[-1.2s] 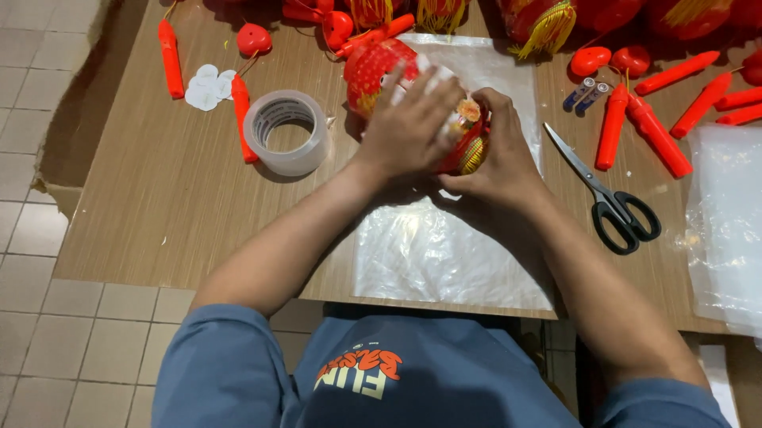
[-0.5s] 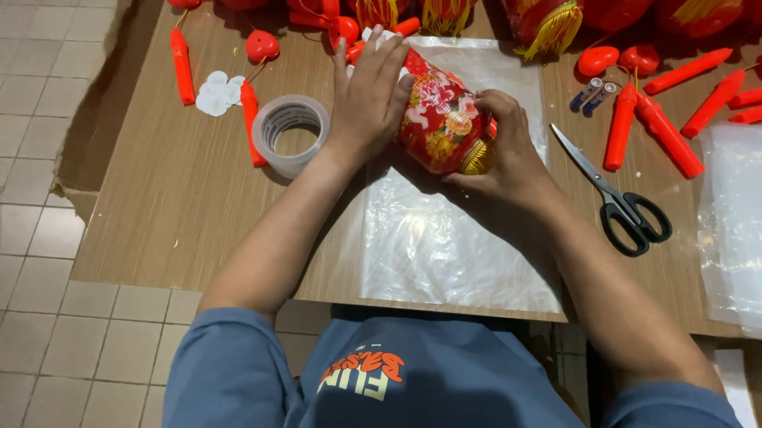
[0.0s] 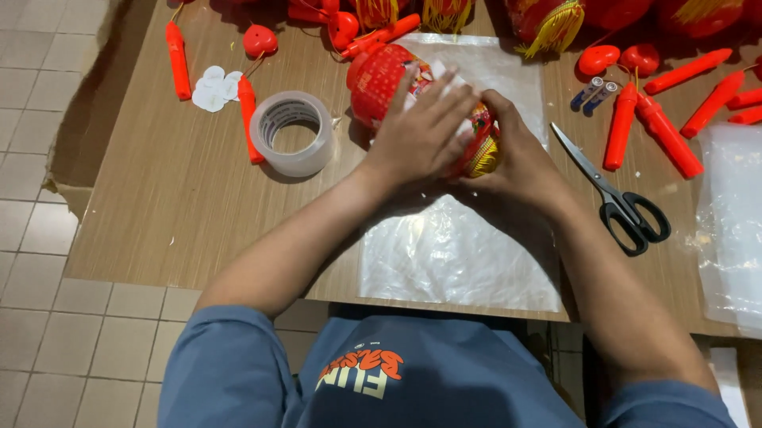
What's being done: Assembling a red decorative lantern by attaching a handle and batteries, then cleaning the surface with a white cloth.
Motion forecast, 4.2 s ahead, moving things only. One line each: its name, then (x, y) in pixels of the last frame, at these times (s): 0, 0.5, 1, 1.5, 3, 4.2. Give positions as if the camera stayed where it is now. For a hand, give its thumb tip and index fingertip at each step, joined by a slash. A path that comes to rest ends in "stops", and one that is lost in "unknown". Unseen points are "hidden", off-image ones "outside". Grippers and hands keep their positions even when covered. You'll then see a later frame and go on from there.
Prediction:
white cloth: (443, 93) (471, 105) (405, 60) (377, 52) (475, 111) (455, 106)
left hand: (474, 135)/(481, 91) (495, 156)/(500, 109) (435, 96)/(434, 60) (408, 72)/(410, 48) (488, 161)/(499, 115) (479, 157)/(484, 107)
right hand: (451, 188)/(477, 94) (460, 171)/(484, 91) (449, 180)/(476, 97) (451, 184)/(470, 99) (466, 186)/(482, 96) (446, 191)/(476, 95)

